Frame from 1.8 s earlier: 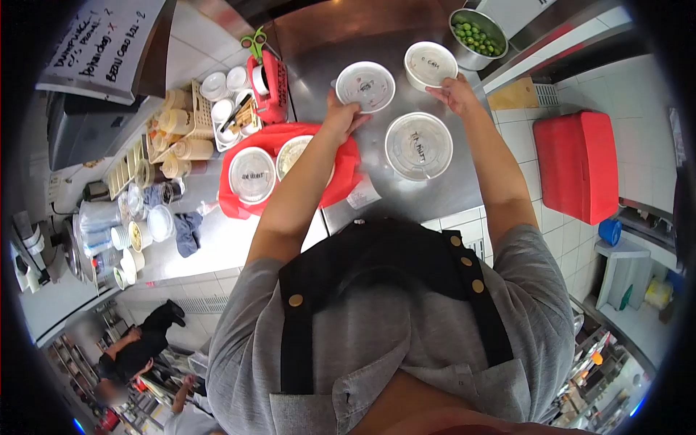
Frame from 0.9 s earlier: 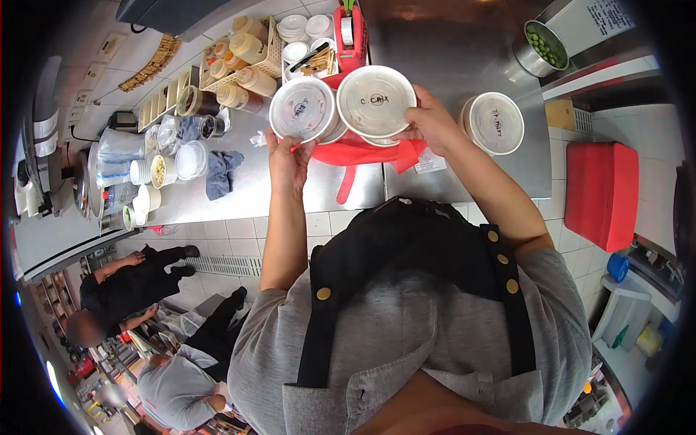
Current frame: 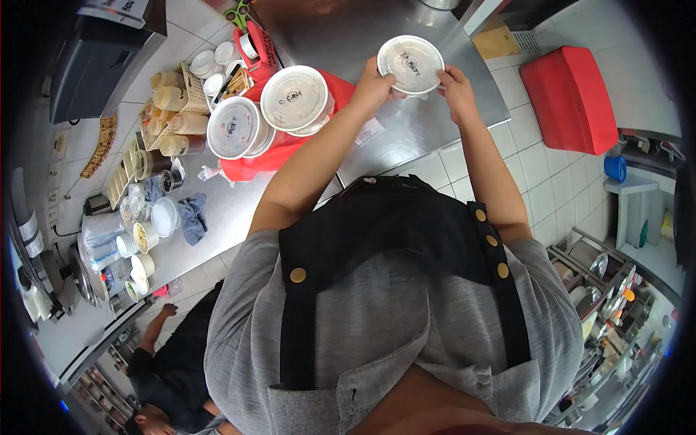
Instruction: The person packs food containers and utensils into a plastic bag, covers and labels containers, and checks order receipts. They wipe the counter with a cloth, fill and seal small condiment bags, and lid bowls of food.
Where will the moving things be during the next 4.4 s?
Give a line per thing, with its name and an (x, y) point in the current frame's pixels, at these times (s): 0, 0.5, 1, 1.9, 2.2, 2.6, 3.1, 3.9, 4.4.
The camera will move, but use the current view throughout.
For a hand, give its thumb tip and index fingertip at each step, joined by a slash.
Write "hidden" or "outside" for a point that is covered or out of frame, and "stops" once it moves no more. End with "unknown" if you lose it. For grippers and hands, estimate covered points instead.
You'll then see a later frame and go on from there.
white lidded tub marked TP MATT: (410, 64) (329, 46) (196, 127) (208, 124) stops
lidded rice tub with circled label: hidden (406, 70) (403, 70) (274, 93) stops
red plastic carrier bag: (285, 149) (285, 149) (285, 149) (285, 149) (285, 149) (285, 150) (318, 143) (309, 143) (309, 143)
small knotted condiment bag: (209, 173) (209, 173) (209, 173) (209, 173) (209, 173) (221, 163) (299, 173) (281, 147) (281, 147)
left hand: (396, 80)/(387, 57) (298, 67)/(300, 46) (193, 162)/(186, 144) (187, 166)/(183, 158) (212, 173)/(201, 163) (233, 169)/(223, 161) (289, 167)/(288, 146) (297, 196)/(295, 181) (344, 192)/(350, 184)
right hand: (438, 70)/(434, 66) (426, 87)/(431, 78) (423, 83)/(419, 71) (302, 87)/(298, 72) (298, 86)/(304, 67) (298, 188)/(287, 191) (319, 194)/(314, 185) (442, 118)/(444, 109) (455, 142)/(449, 130)

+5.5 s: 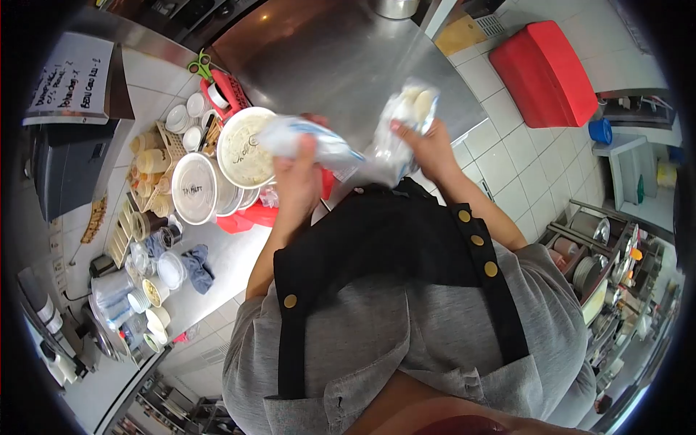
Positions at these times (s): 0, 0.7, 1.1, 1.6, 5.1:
red plastic carrier bag: (252, 215) (252, 215) (265, 206) (272, 207) hidden
blue and white plastic packets: (310, 144) (334, 174) (296, 227) (296, 199) hidden
clear-wrapped utensil packets: (406, 123) (395, 111) (295, 199) hidden hidden
left hand: (305, 132)/(307, 119) (347, 181)/(312, 154) (299, 225)/(261, 214) (293, 209)/(282, 195) unknown
right hand: (392, 125)/(391, 119) (394, 108)/(381, 106) (311, 215)/(306, 209) (341, 213)/(330, 203) unknown

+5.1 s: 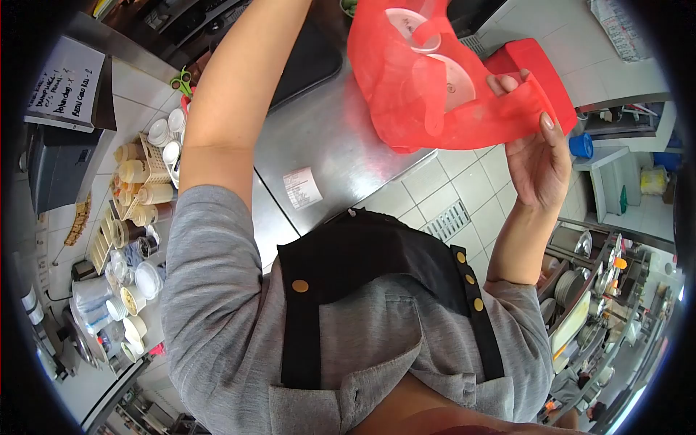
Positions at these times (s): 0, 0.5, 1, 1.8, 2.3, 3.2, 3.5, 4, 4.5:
red plastic carrier bag: hidden (439, 89) (428, 77) stops
paper bowl of fried rice: (132, 300) (132, 300) (132, 300) (132, 300) (131, 299) (216, 280) (214, 246) (218, 223) (218, 223)
clear round plastic lid: hidden hidden hidden (146, 281) (146, 281) (124, 292) (152, 236) (180, 265) (187, 259)

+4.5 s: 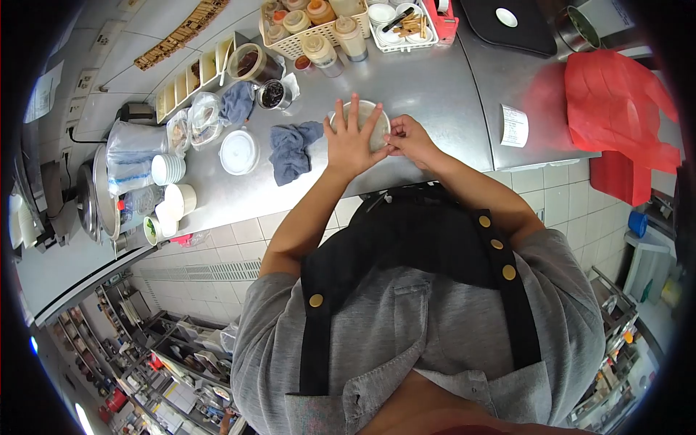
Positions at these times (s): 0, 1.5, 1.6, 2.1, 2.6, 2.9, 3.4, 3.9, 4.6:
paper bowl of fried rice: (361, 127) (361, 127) (361, 127) (361, 127) (361, 127) (361, 127) (392, 101) (393, 89) (393, 89)
clear round plastic lid: (361, 126) (399, 98) (399, 98) (399, 98) (399, 98) (399, 98) (395, 98) (392, 88) (392, 88)
left hand: (389, 150)/(382, 107) outside/(463, 20) (447, 14)/(471, 46) (462, 96)/(469, 122) (369, 124)/(359, 120) (374, 114)/(365, 111) (375, 115)/(367, 111) (406, 97)/(357, 83) (421, 99)/(414, 77)
right hand: (384, 137)/(387, 127) (455, 37)/(445, 34) (456, 32)/(446, 34) (447, 38)/(459, 35) (426, 69)/(428, 71) (412, 88)/(409, 88) (424, 77)/(407, 79) (410, 52)/(411, 32) (391, 27)/(383, 22)

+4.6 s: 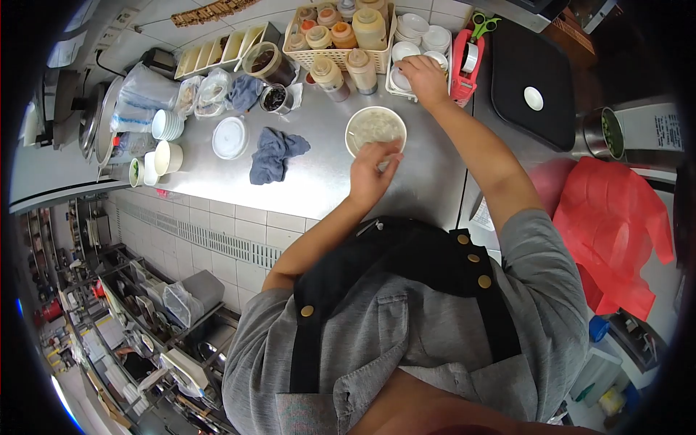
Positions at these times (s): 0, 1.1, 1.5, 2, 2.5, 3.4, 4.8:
paper bowl of fried rice: (375, 134) (375, 134) (375, 134) (375, 134) (375, 134) (375, 134) (409, 131)
clear round plastic lid: (375, 133) (375, 133) (375, 133) (375, 133) (375, 133) (375, 133) (408, 130)
black marker pen: hidden (337, 112) (344, 111) (347, 114) (361, 116) (367, 114) (420, 52)
left hand: (398, 157)/(398, 135) (360, 111)/(350, 121) (358, 114)/(348, 124) (362, 117)/(350, 125) (376, 118)/(364, 125) (384, 120)/(369, 126) (390, 92)/(372, 77)
right hand: (404, 74)/(398, 66) (404, 181)/(412, 173) (406, 182)/(415, 176) (406, 182)/(416, 179) (406, 184)/(416, 181) (414, 164)/(410, 158) (427, 142)/(429, 123)

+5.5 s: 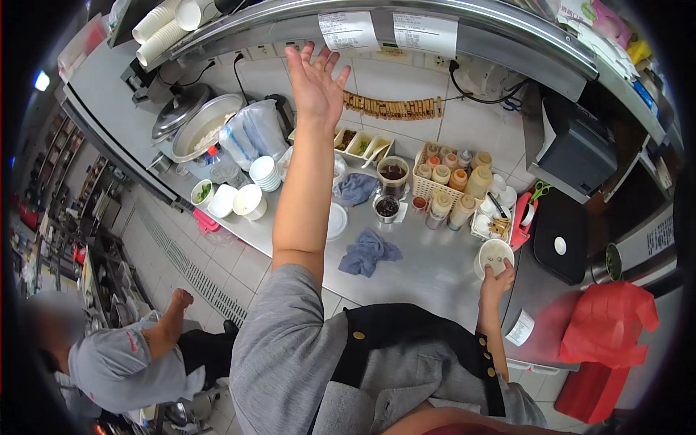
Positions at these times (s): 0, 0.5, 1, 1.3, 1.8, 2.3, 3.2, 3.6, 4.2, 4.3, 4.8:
white printed order receipt: (348, 30) (423, 158) (443, 292) (445, 293) (446, 293) (445, 293) (420, 266) (425, 272) (448, 282) (455, 289) (479, 314)
left hand: (286, 51)/(317, 45) (411, 168)/(397, 144) (426, 289)/(439, 278) (418, 281)/(429, 273) (422, 304)/(437, 298) (416, 267)/(426, 257) (416, 268)/(414, 263) (420, 274)/(416, 272) (443, 281)/(448, 273) (450, 287)/(458, 280) (466, 315)/(472, 303)
right hand: (488, 268)/(508, 262) (454, 273)/(454, 260) (430, 304)/(445, 283) (431, 308)/(449, 285) (431, 306)/(451, 283) (431, 308)/(452, 283) (525, 233)/(527, 239) (525, 230)/(522, 230) (503, 270)/(499, 250) (490, 287)/(489, 254) (487, 295)/(486, 282)

